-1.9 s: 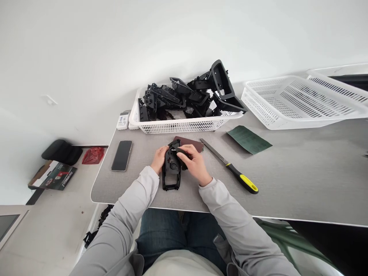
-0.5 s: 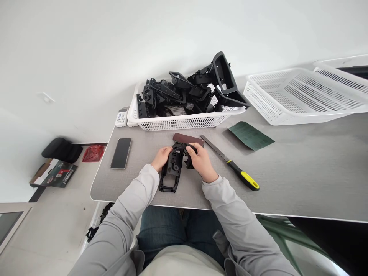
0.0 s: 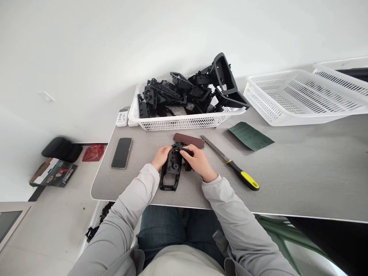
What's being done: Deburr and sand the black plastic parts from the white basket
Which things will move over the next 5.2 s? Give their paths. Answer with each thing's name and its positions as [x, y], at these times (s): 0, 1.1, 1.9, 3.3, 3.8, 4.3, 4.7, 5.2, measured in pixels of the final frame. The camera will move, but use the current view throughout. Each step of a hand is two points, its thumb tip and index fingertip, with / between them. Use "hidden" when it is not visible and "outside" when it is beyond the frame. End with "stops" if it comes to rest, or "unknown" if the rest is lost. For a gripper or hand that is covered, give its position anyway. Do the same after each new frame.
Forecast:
black plastic frame part: [171, 167] [180, 159] [183, 163] [183, 162] stops
crumpled dark sandpaper piece: [187, 159] [192, 162] stops
left hand: [174, 146]/[171, 153] [172, 145]/[170, 150] [175, 151]/[171, 159] [175, 152]/[172, 159] [177, 155]/[169, 160] [174, 151]/[170, 159] [177, 154]/[170, 159] [167, 144]/[162, 153]
right hand: [180, 150]/[180, 151] [184, 147]/[184, 150] [184, 153]/[186, 155] [184, 151]/[187, 154] [183, 152]/[186, 154] stops

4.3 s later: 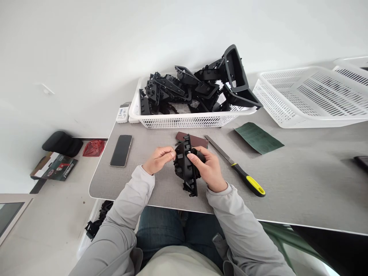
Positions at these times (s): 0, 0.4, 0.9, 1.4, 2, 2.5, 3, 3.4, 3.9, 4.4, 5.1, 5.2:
black plastic frame part: [185, 165] [185, 165] [183, 163] [174, 160] [174, 166] [172, 167] [172, 169] [172, 172] [173, 171] [171, 161] [170, 158] [170, 158]
crumpled dark sandpaper piece: [199, 161] [199, 161] [197, 163] [193, 163] [186, 158] [184, 157] [185, 159] [186, 157] [188, 158] [187, 166] [182, 163] [180, 165]
left hand: [176, 152]/[171, 160] [180, 155]/[171, 161] [169, 144]/[163, 153] [173, 140]/[175, 145] [178, 142]/[176, 149] [177, 144]/[175, 150] [179, 147]/[176, 153] [181, 150]/[178, 155] [179, 147]/[177, 152] [169, 140]/[169, 146] [164, 139]/[163, 145] [163, 139]/[162, 145]
right hand: [187, 153]/[188, 155] [186, 154]/[188, 155] [187, 152]/[188, 153] [192, 143]/[186, 145] [182, 152]/[177, 148] [181, 153]/[175, 151] [179, 153]/[175, 153] [179, 153]/[173, 152] [182, 150]/[178, 150] [181, 154]/[177, 154] [175, 160]/[170, 159] [173, 161]/[169, 161]

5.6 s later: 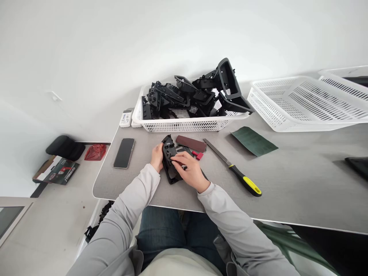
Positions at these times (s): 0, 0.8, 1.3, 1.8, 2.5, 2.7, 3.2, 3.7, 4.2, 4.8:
black plastic frame part: [170, 159] [179, 170] [169, 158] [171, 160] [169, 157] [168, 157] [170, 159] [166, 154] stops
crumpled dark sandpaper piece: [181, 169] [183, 164] [182, 172] [184, 166] [185, 169] [187, 170] [186, 171] [191, 173] [186, 174] [191, 174]
left hand: [164, 144]/[164, 148] [178, 148]/[177, 153] [163, 140]/[164, 146] [164, 142]/[166, 147] [160, 140]/[162, 145] [161, 140]/[163, 145] [164, 141]/[164, 146] [156, 139]/[159, 144] [157, 139]/[159, 145] [154, 140]/[157, 143]
right hand: [175, 161]/[169, 159] [176, 157]/[171, 156] [179, 157]/[175, 159] [179, 157]/[174, 156] [179, 158]/[177, 158] [179, 158]/[177, 159] [178, 155]/[180, 158] [179, 162]/[183, 163] [177, 158]/[181, 161] [183, 161]/[186, 164]

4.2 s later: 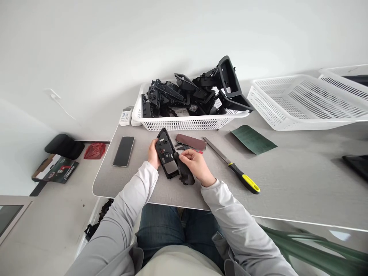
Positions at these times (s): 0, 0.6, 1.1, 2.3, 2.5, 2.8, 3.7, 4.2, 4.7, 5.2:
black plastic frame part: [167, 153] [165, 152] [164, 152] [161, 148] [161, 148] [166, 145] [186, 143] [176, 151] [174, 148] [173, 148]
crumpled dark sandpaper piece: [186, 172] [191, 172] [188, 171] [183, 170] [186, 164] [179, 166] [191, 163] [189, 159] [186, 162] [186, 159]
left hand: [156, 138]/[159, 143] [153, 138]/[157, 142] [153, 139]/[155, 142] [145, 139]/[147, 144] [146, 140]/[148, 144] [149, 139]/[152, 136] [161, 138]/[175, 140] [173, 141]/[178, 148] [174, 141]/[172, 145] [171, 139]/[172, 144]
right hand: [177, 156]/[180, 159] [182, 159]/[186, 163] [179, 160]/[181, 162] [180, 155]/[176, 154] [184, 150]/[184, 150] [180, 152]/[181, 154] [193, 144]/[196, 152] [190, 147]/[191, 142] [184, 152]/[179, 148] [186, 150]/[182, 146]

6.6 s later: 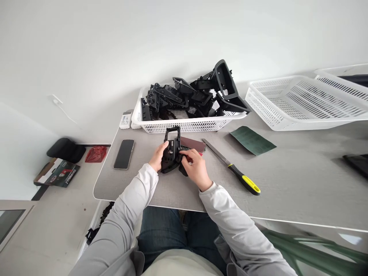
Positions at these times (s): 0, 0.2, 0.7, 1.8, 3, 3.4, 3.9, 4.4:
black plastic frame part: [171, 150] [172, 151] [168, 148] [167, 147] [170, 148] [166, 147] stops
crumpled dark sandpaper piece: [185, 165] [186, 161] [176, 174] [181, 165] [210, 144] [210, 152] stops
black digital caliper: [188, 154] [188, 154] [188, 154] [188, 154] [188, 154] [193, 158] [202, 155] [189, 158]
left hand: [169, 141]/[171, 147] [170, 141]/[172, 148] [165, 139]/[168, 145] [163, 139]/[166, 144] [169, 141]/[169, 145] [167, 140]/[166, 144] [162, 140]/[162, 143] [162, 141]/[163, 145]
right hand: [184, 156]/[179, 153] [187, 152]/[185, 150] [172, 164]/[170, 164] [179, 158]/[175, 155] [213, 146]/[207, 142] [194, 163]/[194, 161] [194, 150]/[191, 156] [185, 157]/[184, 154]

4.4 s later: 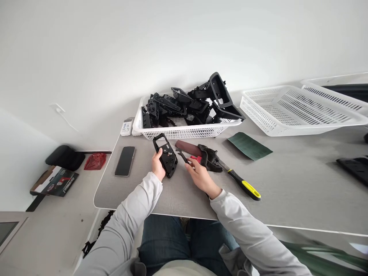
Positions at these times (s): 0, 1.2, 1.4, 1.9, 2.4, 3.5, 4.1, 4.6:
left hand: [162, 147]/[163, 151] [161, 148]/[163, 151] [161, 148]/[162, 150] [162, 148]/[162, 150] [160, 147]/[161, 151] [161, 148]/[163, 151] [175, 157]/[174, 154] [182, 159]/[178, 155]

